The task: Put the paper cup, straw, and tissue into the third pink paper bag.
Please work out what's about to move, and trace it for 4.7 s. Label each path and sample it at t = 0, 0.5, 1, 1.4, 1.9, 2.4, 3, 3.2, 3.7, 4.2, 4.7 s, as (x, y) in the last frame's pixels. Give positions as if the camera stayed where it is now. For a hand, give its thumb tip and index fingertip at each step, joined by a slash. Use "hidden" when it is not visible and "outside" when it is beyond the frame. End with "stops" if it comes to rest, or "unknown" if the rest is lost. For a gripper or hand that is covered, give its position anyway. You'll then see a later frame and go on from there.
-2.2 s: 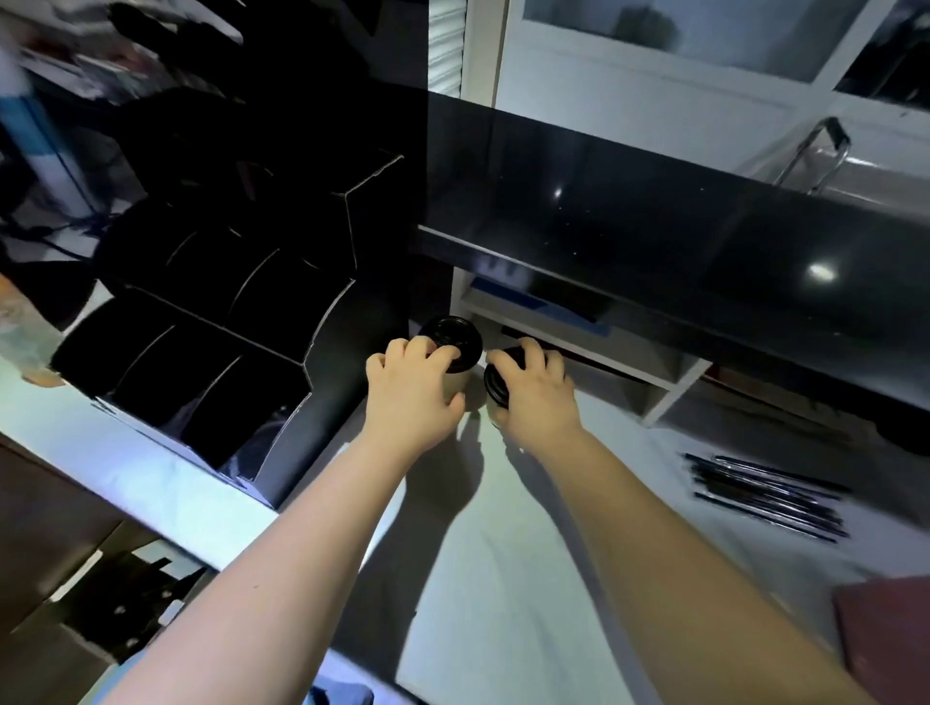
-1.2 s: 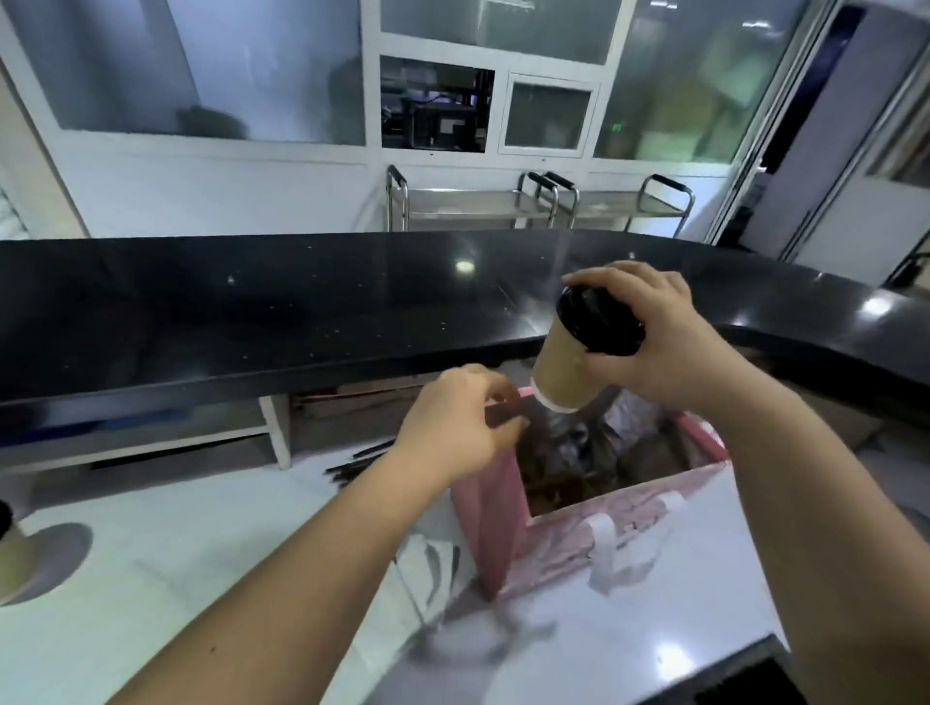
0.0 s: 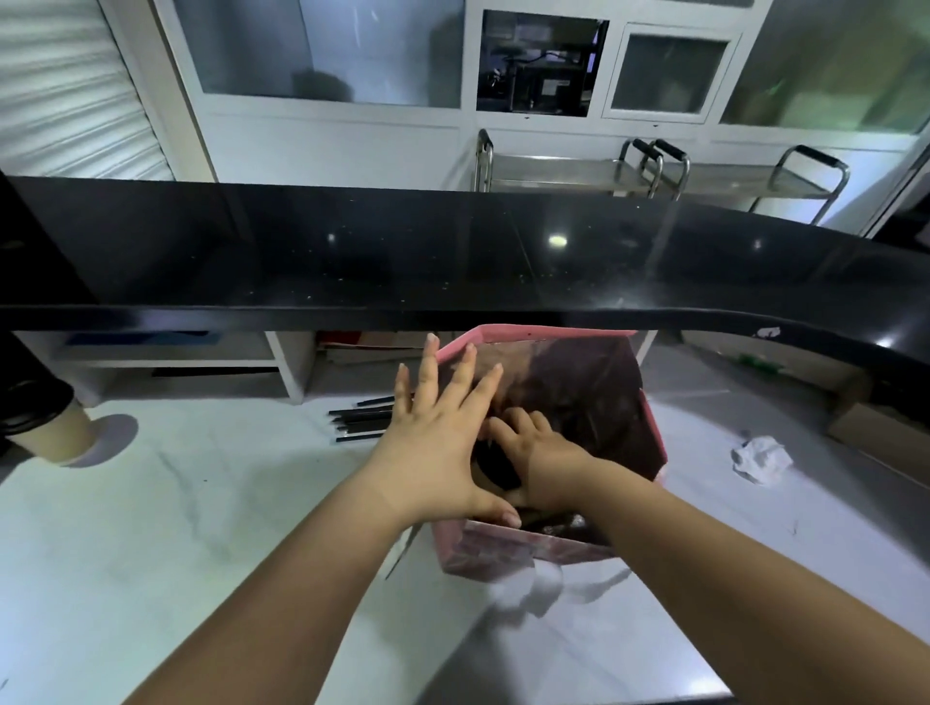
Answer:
paper cup with black lid: (48, 422) (48, 422) (48, 422) (48, 422) (48, 422) (37, 423) (122, 387) (195, 336) (540, 299) (576, 442) hidden
left hand: (518, 511)/(497, 358) (503, 444)/(474, 335) (384, 351)/(378, 311) (191, 447)/(160, 402) outside outside (50, 417)/(29, 375) (126, 367)/(102, 315) (484, 387)/(476, 347) (533, 503)/(516, 348) (536, 515)/(518, 354)
right hand: (495, 492)/(482, 422) (484, 475)/(463, 406) (411, 373)/(394, 348) (215, 429)/(192, 394) (19, 465)/(15, 432) (19, 440)/outside (101, 413)/(78, 343) (187, 363)/(148, 275) (543, 332)/(527, 222) (570, 458)/(561, 378) (563, 474)/(550, 400)

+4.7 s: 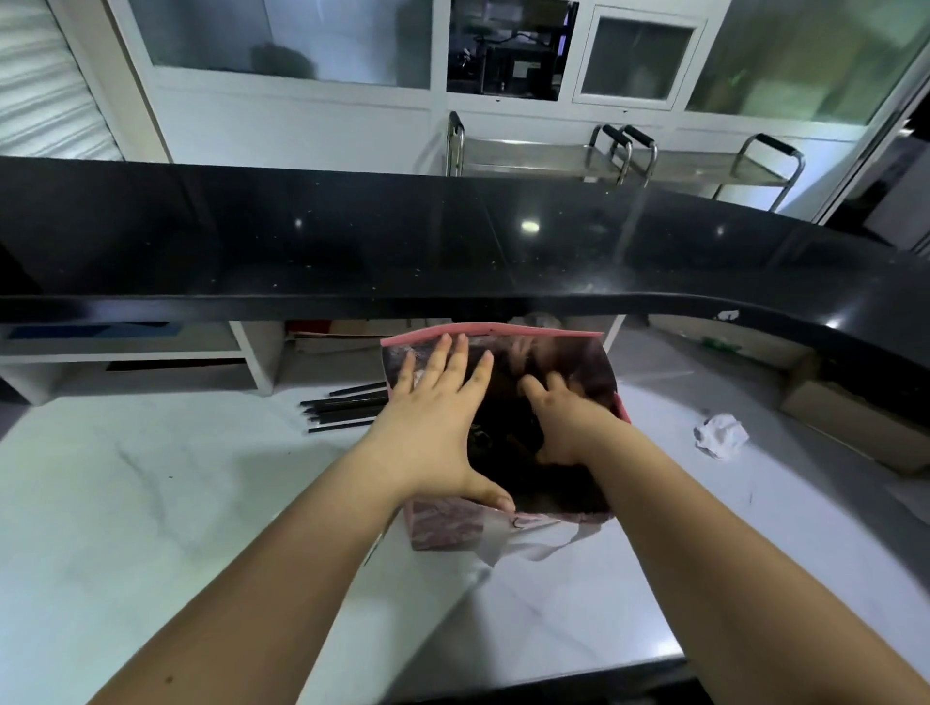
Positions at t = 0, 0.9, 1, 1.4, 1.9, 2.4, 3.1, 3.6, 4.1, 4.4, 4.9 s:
bunch of black wrapped straws: hidden hidden hidden hidden (358, 416) (358, 416) (364, 422) (358, 424) (329, 388) (252, 334) (404, 248)
left hand: (509, 498)/(488, 341) (454, 372)/(446, 324) (422, 359)/(419, 321) (264, 358)/(266, 324) (225, 446)/(238, 417) (262, 454)/(273, 433) (250, 432)/(262, 410) (254, 444)/(265, 425) (226, 407)/(236, 382) (193, 360)/(204, 330) (338, 304)/(341, 263)
right hand: (535, 457)/(522, 385) (492, 402)/(481, 352) (471, 386)/(458, 344) (311, 368)/(304, 336) (318, 440)/(300, 420) (341, 438)/(332, 427) (336, 429)/(335, 418) (323, 426)/(325, 421) (306, 398)/(284, 385) (235, 338)/(240, 341) (361, 178)/(343, 195)

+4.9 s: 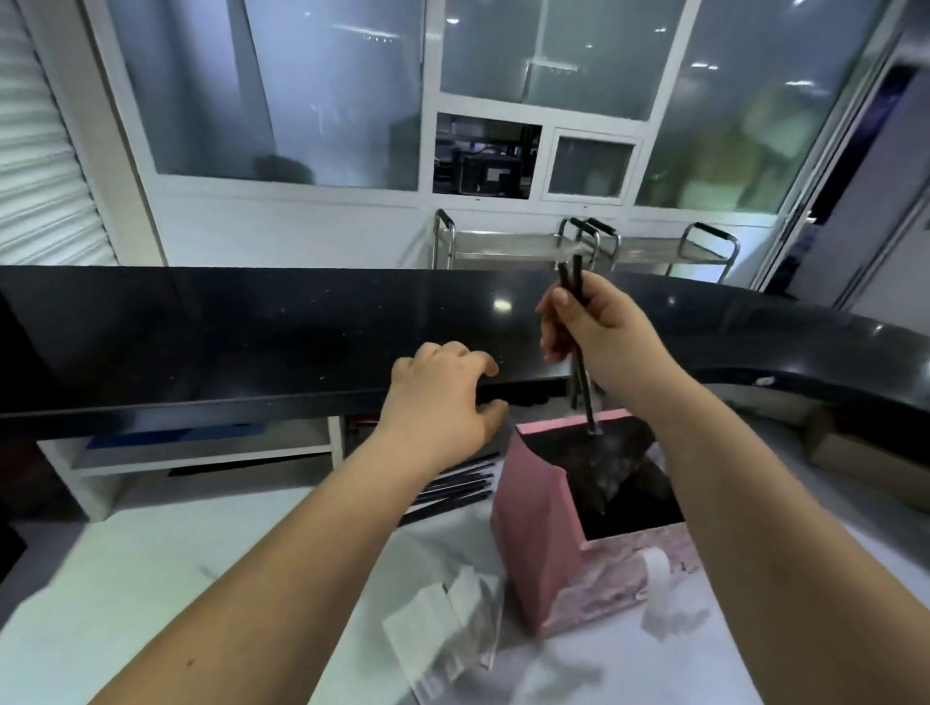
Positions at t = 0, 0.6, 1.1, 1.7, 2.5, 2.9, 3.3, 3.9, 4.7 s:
white tissue: (443, 628) (443, 628) (443, 628) (443, 628) (411, 643) (523, 466) (620, 465) (663, 507) hidden
pink paper bag with cat print: (596, 523) (621, 509) (637, 516) (637, 516) (637, 516) (637, 516) (637, 516) (655, 521) (606, 519)
left hand: (507, 396)/(498, 359) (609, 490)/(587, 406) (574, 456)/(568, 411) (393, 635)/(377, 581) (370, 693)/(360, 631) (479, 492)/(467, 427) (599, 475)/(583, 426) (602, 508)/(565, 470) (574, 522)/(559, 495)
right hand: (555, 293)/(541, 307) (605, 451)/(587, 447) (616, 489)/(584, 451) (449, 610)/(420, 577) (454, 662)/(425, 647) (581, 486)/(555, 477) (650, 469)/(612, 453) (744, 453)/(738, 426) (695, 495)/(679, 484)

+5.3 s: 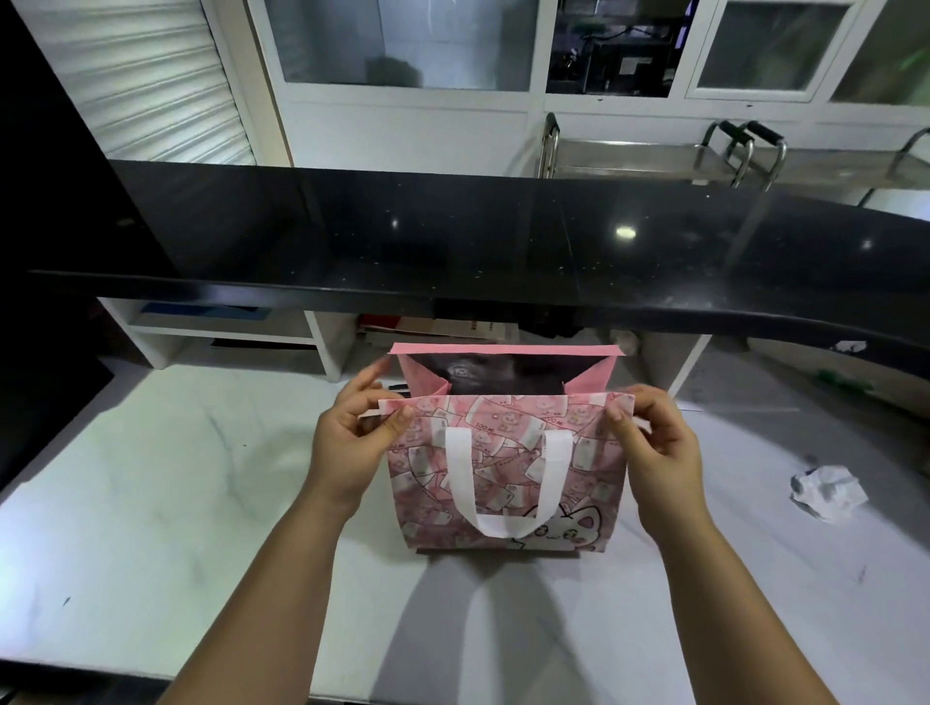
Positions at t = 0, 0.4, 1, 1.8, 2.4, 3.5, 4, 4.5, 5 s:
pink paper bag with cat print: (506, 454) (508, 445) (508, 447) (509, 461) (510, 455) (522, 436) stops
left hand: (412, 409)/(415, 402) (423, 378)/(422, 369) (420, 379)/(417, 361) (499, 382)/(512, 368) (481, 376)/(482, 375) (443, 366)/(450, 360) (438, 395)/(423, 370) (439, 465)/(437, 462) (435, 495)/(429, 491)
right hand: (611, 405)/(608, 416) (605, 376)/(599, 380) (602, 378)/(613, 354) (527, 384)/(523, 371) (569, 385)/(562, 381) (635, 374)/(622, 364) (613, 403)/(624, 374) (591, 482)/(592, 466) (599, 508)/(602, 501)

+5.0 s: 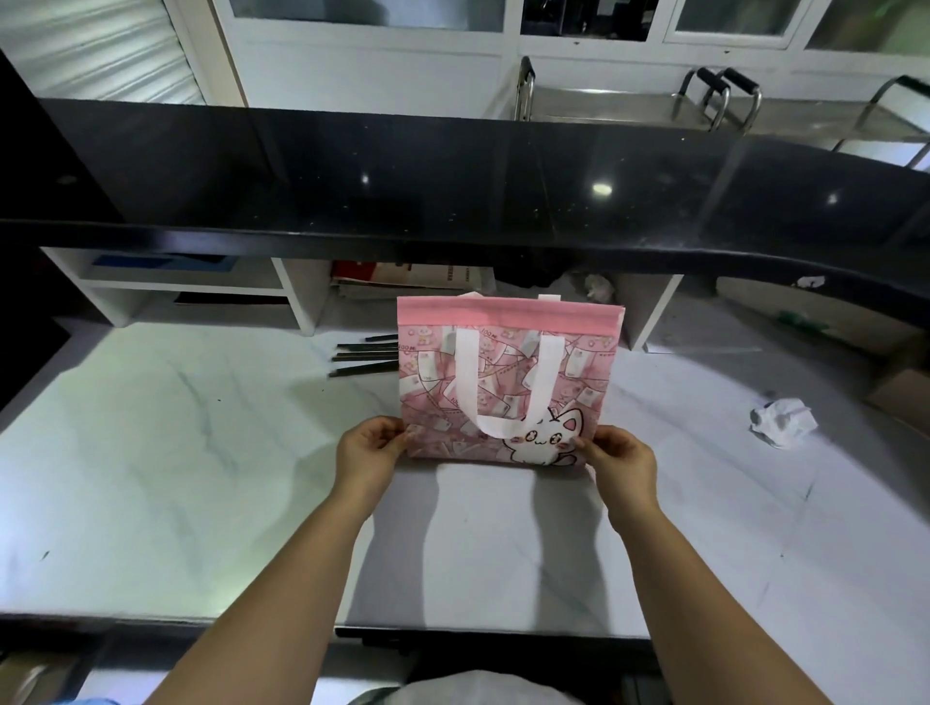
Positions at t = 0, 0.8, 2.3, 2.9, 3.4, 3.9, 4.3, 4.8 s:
pink paper bag with cat print: (506, 381) (529, 349) hidden hidden hidden hidden hidden hidden
left hand: (416, 436)/(410, 432) (419, 395)/(418, 382) unknown
right hand: (574, 443)/(577, 435) (628, 423)/(626, 405) unknown

